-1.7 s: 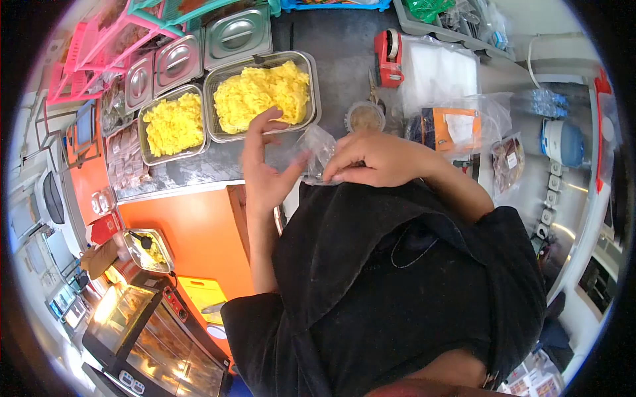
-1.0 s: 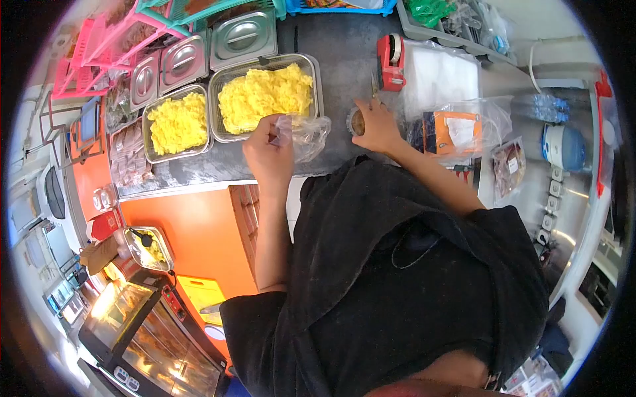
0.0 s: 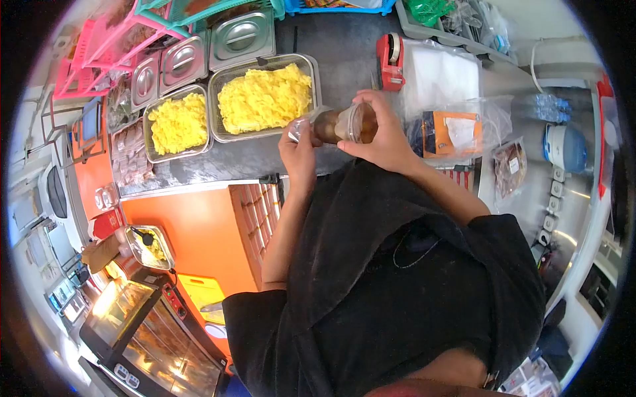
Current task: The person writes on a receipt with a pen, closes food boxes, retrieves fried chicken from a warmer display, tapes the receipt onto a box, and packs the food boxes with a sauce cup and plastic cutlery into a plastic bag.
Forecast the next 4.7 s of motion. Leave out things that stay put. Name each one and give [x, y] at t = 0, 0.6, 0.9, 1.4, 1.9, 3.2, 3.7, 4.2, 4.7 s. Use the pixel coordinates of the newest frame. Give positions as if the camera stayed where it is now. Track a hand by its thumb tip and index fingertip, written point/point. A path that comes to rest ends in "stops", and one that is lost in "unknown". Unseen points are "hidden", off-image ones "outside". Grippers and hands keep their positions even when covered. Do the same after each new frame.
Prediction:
clear lidded cup of brown drink: [346, 125] [348, 112] [345, 115] [346, 110] [341, 119] [331, 102] [346, 111] [335, 108] [348, 102]
small clear plastic bag: [309, 127] [307, 102] [306, 96] [318, 95] [327, 112] [332, 101] [340, 110] [332, 107] [337, 99]
left hand: [304, 120]/[310, 120] [284, 109]/[301, 111] [302, 95]/[329, 84] [291, 86]/[319, 71] [305, 97]/[336, 86] [312, 89]/[321, 86] [318, 95]/[345, 92] [293, 84]/[329, 80] [315, 91]/[355, 88]
right hand: [345, 143]/[358, 101] [346, 139]/[371, 91] [337, 145]/[366, 95] [339, 139]/[372, 92] [353, 122]/[371, 78] [338, 127]/[344, 130] [355, 111]/[350, 118] [339, 143]/[349, 143] [341, 133]/[350, 133]

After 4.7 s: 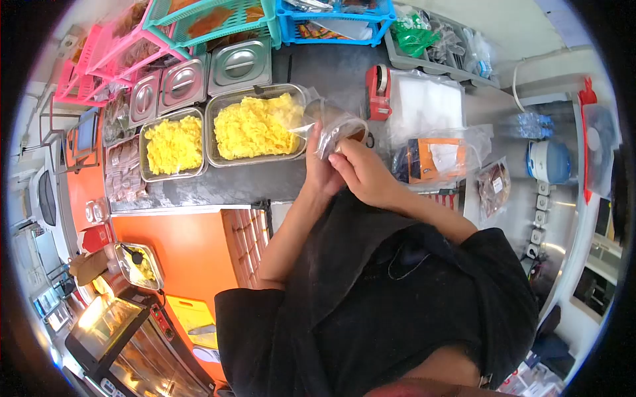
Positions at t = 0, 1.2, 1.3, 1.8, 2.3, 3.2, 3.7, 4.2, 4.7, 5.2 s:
clear lidded cup of brown drink: [340, 132] [329, 122] [332, 128] [342, 154] [352, 175] [385, 180] [385, 193] [474, 200] [520, 205] [520, 198]
small clear plastic bag: [330, 129] [330, 129] [334, 135] [344, 150] [353, 168] [386, 175] [381, 189] [482, 221] [525, 206] [525, 198]
left hand: [310, 122]/[347, 119] [286, 120]/[328, 104] [286, 126]/[322, 114] [354, 163]/[348, 148] [345, 151]/[347, 158] [367, 207]/[349, 147] [385, 163]/[383, 162] [500, 207]/[512, 180] [482, 165]/[467, 145] [484, 160]/[459, 133]
right hand: [333, 161]/[341, 161] [357, 125]/[351, 135] [360, 119]/[353, 135] [350, 129]/[352, 147] [352, 149]/[353, 156] [385, 179]/[385, 190] [376, 216]/[378, 186] [467, 204]/[471, 172] [528, 197]/[518, 189] [526, 191]/[517, 186]

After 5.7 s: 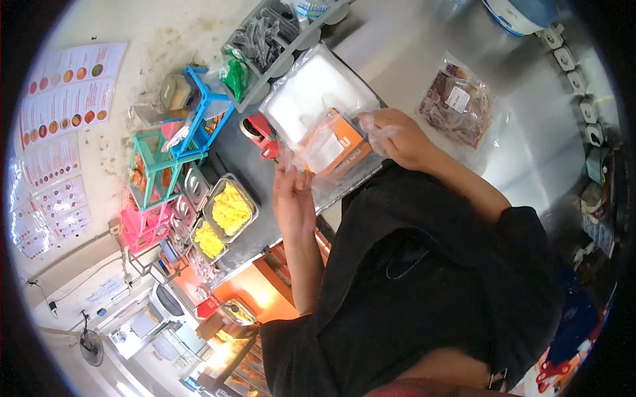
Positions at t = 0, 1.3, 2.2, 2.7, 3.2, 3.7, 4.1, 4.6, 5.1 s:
clear lidded cup of brown drink: [378, 137] [350, 132] [336, 127] [330, 129] [261, 177] [85, 163] [138, 242] [173, 277] [213, 253]
small clear plastic bag: [376, 132] [343, 134] [329, 131] [324, 133] [252, 180] [84, 169] [137, 242] [172, 275] [211, 251]
large clear plastic carrier bag: [328, 154] [337, 150] [326, 145] [321, 150] [244, 183] [161, 201] [210, 222] [207, 210] [209, 215]
orange and navy food boxes with receipt: [333, 147] hidden [310, 169] [302, 163] [246, 169] [226, 218] [253, 218] [227, 200] [223, 203]
left hand: [299, 170]/[288, 152] [307, 144]/[310, 135] [320, 144]/[300, 137] [309, 145]/[309, 136] [159, 191]/[188, 152] [51, 244]/[57, 165] [133, 240]/[125, 175] [143, 225]/[145, 201] [170, 220]/[159, 220]
right hand: [371, 130]/[363, 126] [311, 176]/[303, 154] [291, 163]/[292, 150] [310, 183]/[292, 164] [326, 135]/[319, 97] [271, 225]/[224, 164] [249, 180]/[216, 126] [228, 205]/[197, 186] [265, 211]/[257, 216]

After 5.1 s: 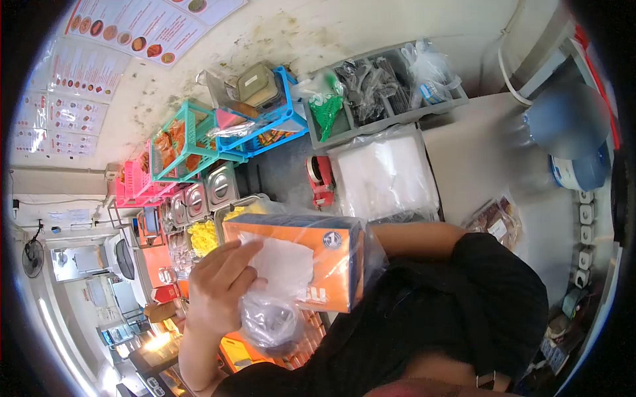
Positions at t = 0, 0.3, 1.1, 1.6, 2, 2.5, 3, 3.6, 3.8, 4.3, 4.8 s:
clear lidded cup of brown drink: [293, 322] [313, 310] [332, 265] [334, 278] [325, 277] [330, 274] [333, 273] [335, 274] [335, 274] [331, 274] [328, 277]
small clear plastic bag: [292, 319] [311, 307] [330, 265] [331, 278] [322, 276] [327, 274] [330, 272] [332, 274] [332, 273] [328, 273] [326, 277]
large clear plastic carrier bag: [293, 278] [301, 255] [311, 247] [312, 261] [306, 255] [309, 255] [309, 256] [311, 256] [310, 255] [306, 259] [306, 263]
orange and navy food boxes with receipt: [296, 260] [300, 237] [308, 235] [305, 251] [301, 248] [304, 249] [305, 250] [306, 250] [306, 250] [299, 253] [298, 258]
green plastic bag: [325, 109] [325, 109] [325, 109] [325, 109] [325, 109] [331, 129] [324, 117] [324, 117] [319, 108] [324, 107] [329, 102]
left hand: [263, 282]/[246, 275] [286, 265]/[280, 258] [312, 256]/[305, 254] [301, 268]/[297, 265] [292, 267]/[289, 261] [301, 266]/[292, 260] [297, 264]/[294, 260] [302, 264]/[293, 261] [299, 263]/[293, 260] [305, 264]/[292, 260] [306, 269]/[291, 263]
right hand: [320, 273]/[306, 271] [317, 118]/[318, 116] [321, 98]/[324, 95] [324, 99]/[325, 98] [319, 102]/[316, 92] [330, 115]/[326, 112] [338, 101]/[340, 102] [340, 137]/[344, 137] [331, 125]/[332, 128] [330, 125]/[324, 115] [332, 119]/[333, 112]

